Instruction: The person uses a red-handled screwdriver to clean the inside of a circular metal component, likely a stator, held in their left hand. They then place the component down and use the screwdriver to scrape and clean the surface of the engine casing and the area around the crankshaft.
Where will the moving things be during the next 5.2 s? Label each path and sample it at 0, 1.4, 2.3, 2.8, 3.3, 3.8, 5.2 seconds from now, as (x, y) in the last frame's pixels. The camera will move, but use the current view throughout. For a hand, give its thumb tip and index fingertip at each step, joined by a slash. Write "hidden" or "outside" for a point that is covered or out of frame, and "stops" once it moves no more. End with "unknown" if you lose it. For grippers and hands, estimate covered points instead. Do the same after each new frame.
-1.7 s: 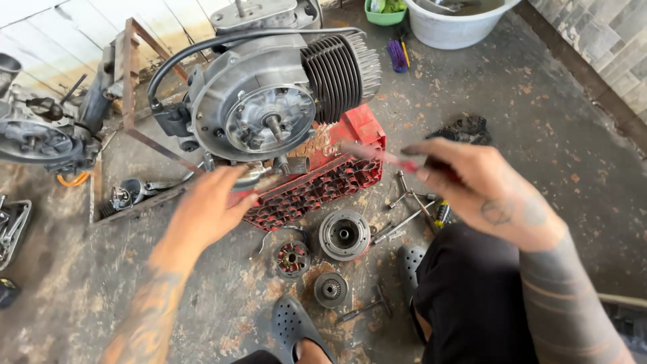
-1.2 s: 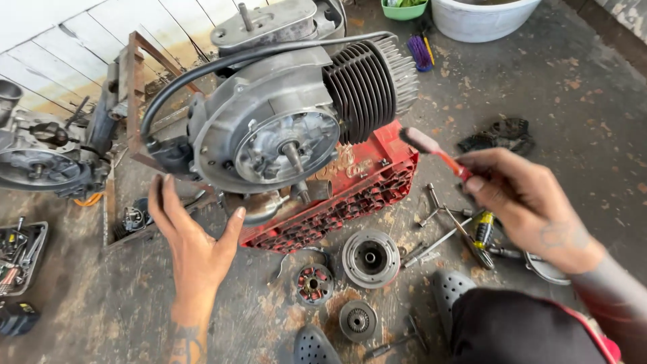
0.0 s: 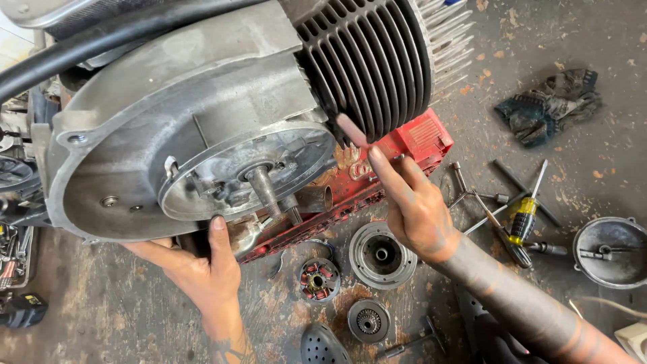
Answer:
red-handled small brush: (372, 155) (330, 181) (341, 189) (364, 182) (369, 171) (368, 163) (366, 178)
left hand: (213, 219)/(117, 221) (216, 222)/(122, 220) (221, 216)/(133, 214) (220, 217)/(128, 216) (219, 222)/(125, 222) (220, 221)/(127, 219) (224, 231)/(126, 233)
right hand: (391, 187)/(376, 156) (340, 189)/(349, 140) (345, 200)/(349, 143) (371, 195)/(355, 159) (373, 186)/(367, 176) (369, 183)/(368, 178) (370, 194)/(365, 211)

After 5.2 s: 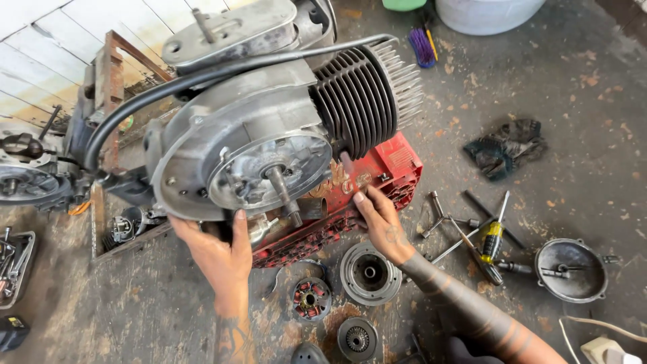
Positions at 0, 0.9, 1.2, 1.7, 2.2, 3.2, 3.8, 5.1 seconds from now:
red-handled small brush: (355, 179) (394, 132) (381, 54) (291, 183) (342, 164) (320, 162) (308, 192) (306, 164)
left hand: (245, 211)/(172, 202) (241, 259)/(215, 224) (236, 279)/(219, 231) (269, 265)/(254, 221) (284, 216)/(254, 185) (292, 230)/(250, 188) (307, 242)/(279, 199) (280, 251)/(246, 211)
right hand: (358, 191)/(354, 205) (397, 152)/(406, 148) (379, 125)/(383, 130) (312, 202)/(311, 188) (364, 180)/(365, 171) (339, 185)/(334, 171) (326, 201)/(312, 190) (333, 183)/(328, 181)

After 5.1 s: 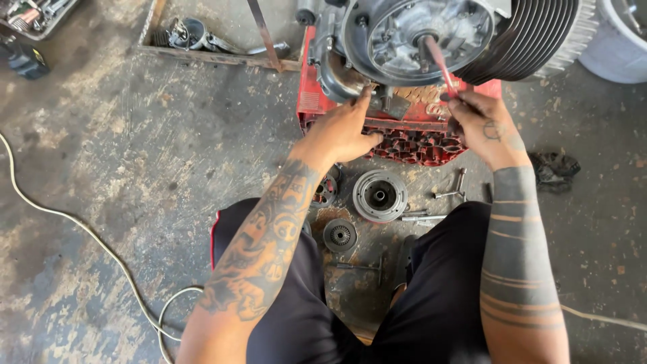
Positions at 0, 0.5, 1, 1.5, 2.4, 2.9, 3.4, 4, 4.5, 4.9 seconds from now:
red-handled small brush: (445, 73) (438, 98) (410, 107) (462, 97) (452, 91) (393, 108) (394, 95) (382, 98) (400, 103) (428, 92)
left hand: (378, 135)/(366, 83) (362, 101)/(339, 79) (362, 107)/(332, 74) (361, 116)/(336, 80) (362, 117)/(340, 80) (366, 116)/(339, 79) (364, 117)/(338, 81) (359, 121)/(337, 83) stops
right hand: (457, 104)/(450, 101) (451, 129)/(456, 129) (425, 123)/(432, 126) (458, 114)/(473, 103) (448, 117)/(458, 109) (393, 123)/(399, 121) (396, 116)/(401, 112) (392, 128)/(393, 115) (411, 128)/(414, 113) (432, 107)/(427, 100)

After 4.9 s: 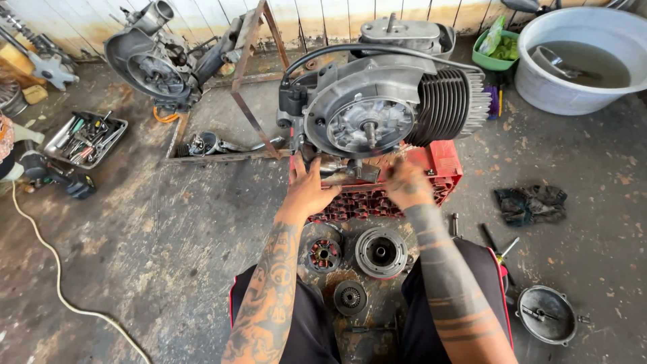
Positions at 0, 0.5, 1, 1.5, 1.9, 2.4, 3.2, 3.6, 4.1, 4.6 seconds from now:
red-handled small brush: (395, 155) (392, 169) (388, 166) (374, 168) (401, 161) (380, 136) (358, 153) (354, 152) (341, 143) (344, 150)
left hand: (339, 187)/(318, 160) (340, 188)/(322, 162) (340, 188)/(322, 164) (338, 188)/(322, 163) (337, 188)/(320, 163) (338, 192)/(321, 166) (335, 194)/(319, 165) (332, 194)/(320, 164) (328, 190)/(316, 158) (316, 176)/(308, 148)
right hand: (401, 165)/(397, 160) (403, 179)/(407, 174) (391, 174)/(397, 179) (399, 179)/(399, 178) (406, 175)/(410, 174) (381, 151)/(374, 154) (366, 174)/(363, 172) (361, 170)/(363, 166) (346, 163)/(345, 158) (348, 170)/(349, 175)

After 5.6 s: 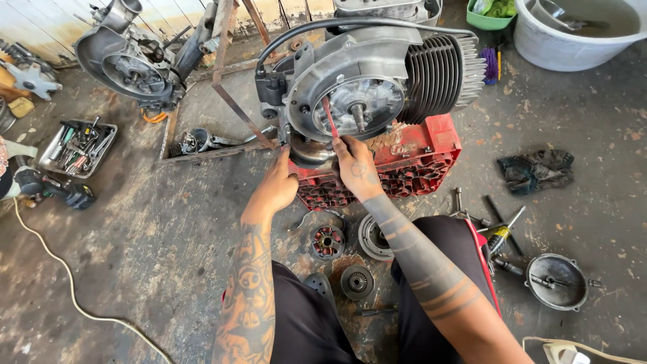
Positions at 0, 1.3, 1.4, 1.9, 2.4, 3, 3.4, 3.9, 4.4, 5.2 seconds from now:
red-handled small brush: (333, 125) (341, 151) (342, 149) (338, 141) (410, 131) (379, 143) (380, 145) (402, 130) (383, 148) (351, 139)
left hand: (291, 174)/(287, 147) (297, 173)/(283, 145) (301, 172)/(284, 142) (314, 170)/(282, 136) (315, 168)/(285, 137) (308, 170)/(280, 140) (320, 165)/(289, 133) (318, 168)/(288, 137) stops
right hand: (338, 143)/(330, 154) (349, 167)/(351, 172) (350, 163)/(352, 172) (342, 159)/(347, 162) (420, 145)/(432, 143) (386, 155)/(393, 153) (389, 159)/(392, 158) (410, 148)/(414, 140) (396, 158)/(396, 149) (369, 159)/(366, 152)

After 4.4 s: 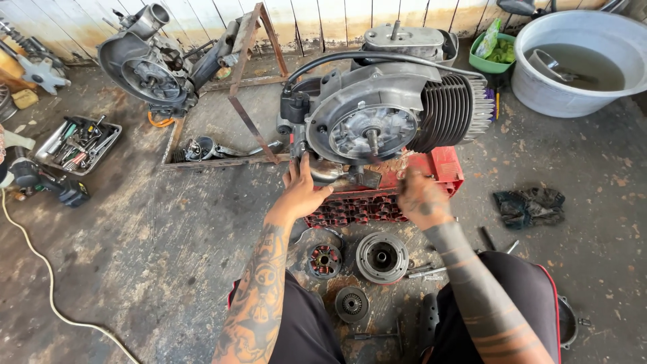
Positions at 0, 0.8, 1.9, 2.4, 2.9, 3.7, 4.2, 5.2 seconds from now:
red-handled small brush: (392, 173) (363, 162) (373, 162) (367, 161) (417, 164) (420, 145) (416, 155) (396, 164)
right hand: (404, 183)/(403, 175) (380, 183)/(376, 175) (390, 177)/(389, 172) (388, 178)/(386, 174) (427, 171)/(436, 169) (432, 161)/(431, 158) (429, 170)/(422, 177) (399, 184)/(406, 180)

